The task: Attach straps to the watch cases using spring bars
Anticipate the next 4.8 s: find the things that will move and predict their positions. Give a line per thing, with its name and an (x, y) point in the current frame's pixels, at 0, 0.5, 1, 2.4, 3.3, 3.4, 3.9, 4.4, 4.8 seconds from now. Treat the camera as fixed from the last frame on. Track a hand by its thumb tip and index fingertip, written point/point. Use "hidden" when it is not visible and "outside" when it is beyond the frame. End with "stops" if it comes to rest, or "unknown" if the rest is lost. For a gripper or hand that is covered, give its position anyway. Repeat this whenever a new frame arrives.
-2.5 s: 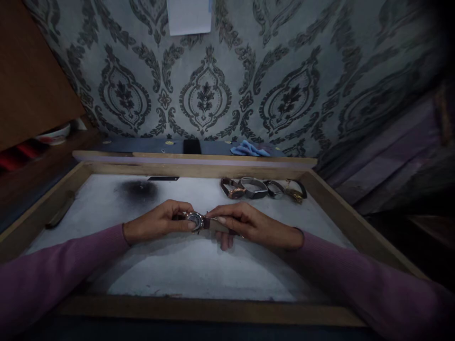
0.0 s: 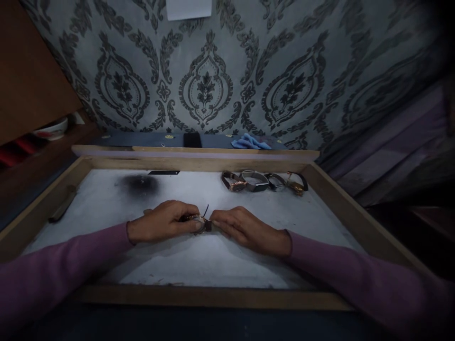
brown strap half with buckle: (210, 226) (209, 226) (210, 226) (210, 226) (212, 227) (212, 226) (220, 217) stops
right hand: (212, 223)/(219, 236) (213, 223)/(218, 234) (213, 223)/(216, 234) (211, 223)/(218, 236) (213, 223)/(218, 235) (214, 222)/(219, 234) (220, 213)/(226, 222) (222, 211)/(224, 215) (228, 208)/(214, 207)

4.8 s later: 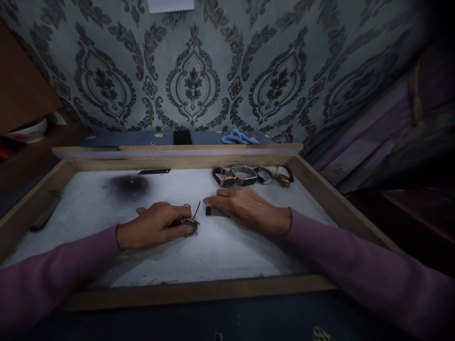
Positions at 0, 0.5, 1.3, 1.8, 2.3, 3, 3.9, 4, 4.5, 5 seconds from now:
round silver watch case: (188, 225) (191, 228) (176, 221) (165, 186) (157, 185) (144, 193) (152, 218) (152, 218) (151, 213) (151, 211)
brown strap half with buckle: (214, 211) (219, 212) (230, 215) stops
long brown strap half without buckle: (141, 211) (174, 225) (163, 201) (163, 185) (164, 172) (162, 165) (171, 229) (172, 230) (178, 231) (180, 232)
small metal spring bar: hidden hidden hidden hidden (176, 203) (173, 209) (170, 213) stops
left hand: (195, 228)/(188, 233) (191, 231)/(191, 227) (169, 205)/(176, 193) (170, 186)/(174, 192) (163, 180)/(161, 183) (151, 187)/(152, 197) (158, 232)/(158, 225) (159, 230)/(158, 225) (162, 224)/(157, 225) (161, 222)/(153, 224)
right hand: (219, 203)/(205, 203) (214, 221)/(198, 226) (169, 224)/(182, 228) (161, 190)/(166, 202) (170, 211)/(156, 201) (170, 210)/(174, 210) (169, 217)/(168, 219) (169, 217)/(170, 223) (169, 216)/(171, 225) (165, 216)/(164, 228)

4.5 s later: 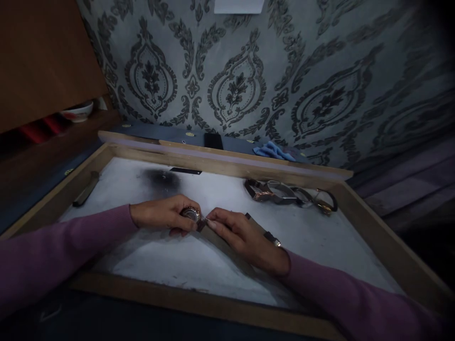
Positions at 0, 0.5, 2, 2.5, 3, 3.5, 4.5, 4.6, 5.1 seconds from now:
long brown strap half without buckle: (219, 242) (220, 243) (226, 249) (227, 251) (226, 250) (226, 251) (228, 251) stops
right hand: (207, 222)/(205, 232) (206, 223)/(198, 233) (207, 224)/(206, 237) (207, 223)/(205, 237) (207, 223)/(203, 236) (207, 224)/(208, 239) (207, 223)/(213, 241) stops

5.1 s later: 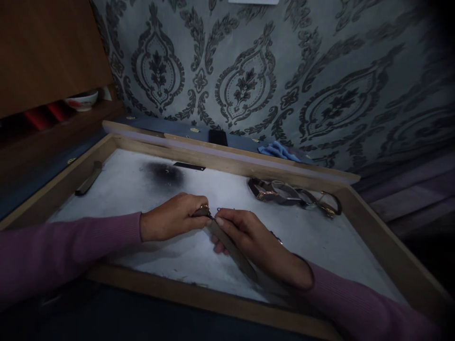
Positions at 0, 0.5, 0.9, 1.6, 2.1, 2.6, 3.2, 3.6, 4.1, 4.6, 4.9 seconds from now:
round silver watch case: (201, 212) (201, 210) (199, 209) (198, 215) (196, 213) (197, 216) (197, 218) stops
long brown strap half without buckle: (233, 250) (220, 231) (215, 229) (213, 228) (214, 228) (213, 230) stops
left hand: (209, 220)/(199, 221) (214, 218)/(200, 220) (213, 212)/(203, 223) (212, 207)/(198, 222) (209, 230)/(201, 227) (208, 233)/(197, 228) (209, 236)/(200, 232) (209, 234)/(200, 231) (208, 236)/(200, 231) (209, 239)/(197, 233) (211, 241)/(197, 233)
right hand: (212, 219)/(215, 238) (214, 218)/(219, 237) (213, 220)/(222, 239) (214, 222)/(222, 240) (214, 220)/(221, 239) (213, 223)/(220, 241) (213, 226)/(222, 244) (213, 224)/(222, 242) (215, 225)/(224, 242) (217, 229)/(219, 237) (220, 229)/(221, 238)

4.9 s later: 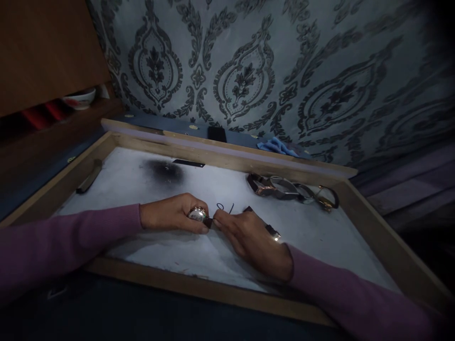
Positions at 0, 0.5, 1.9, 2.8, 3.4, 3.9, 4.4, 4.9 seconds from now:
round silver watch case: (198, 215) (198, 215) (197, 210) (198, 211) (198, 209) (198, 204) stops
long brown strap half without buckle: (213, 227) (212, 225) (214, 223) (215, 223) (215, 222) (216, 217) stops
left hand: (211, 234)/(198, 227) (211, 234)/(191, 228) (212, 227)/(197, 225) (212, 228)/(198, 227) (214, 222)/(199, 227) (211, 220)/(197, 219) stops
right hand: (220, 223)/(221, 232) (220, 221)/(224, 235) (219, 219)/(221, 235) (218, 220)/(221, 235) (218, 219)/(221, 233) (219, 213)/(216, 221) stops

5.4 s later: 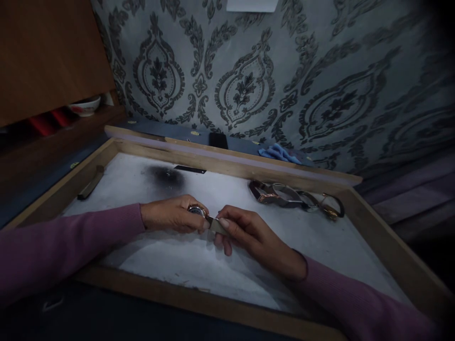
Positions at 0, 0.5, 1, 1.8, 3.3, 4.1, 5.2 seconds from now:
right hand: (219, 221)/(219, 233) (218, 220)/(219, 233) (219, 221)/(219, 232) (217, 223)/(215, 236) (217, 224)/(218, 243) (222, 232)/(225, 247) (217, 226)/(216, 242)

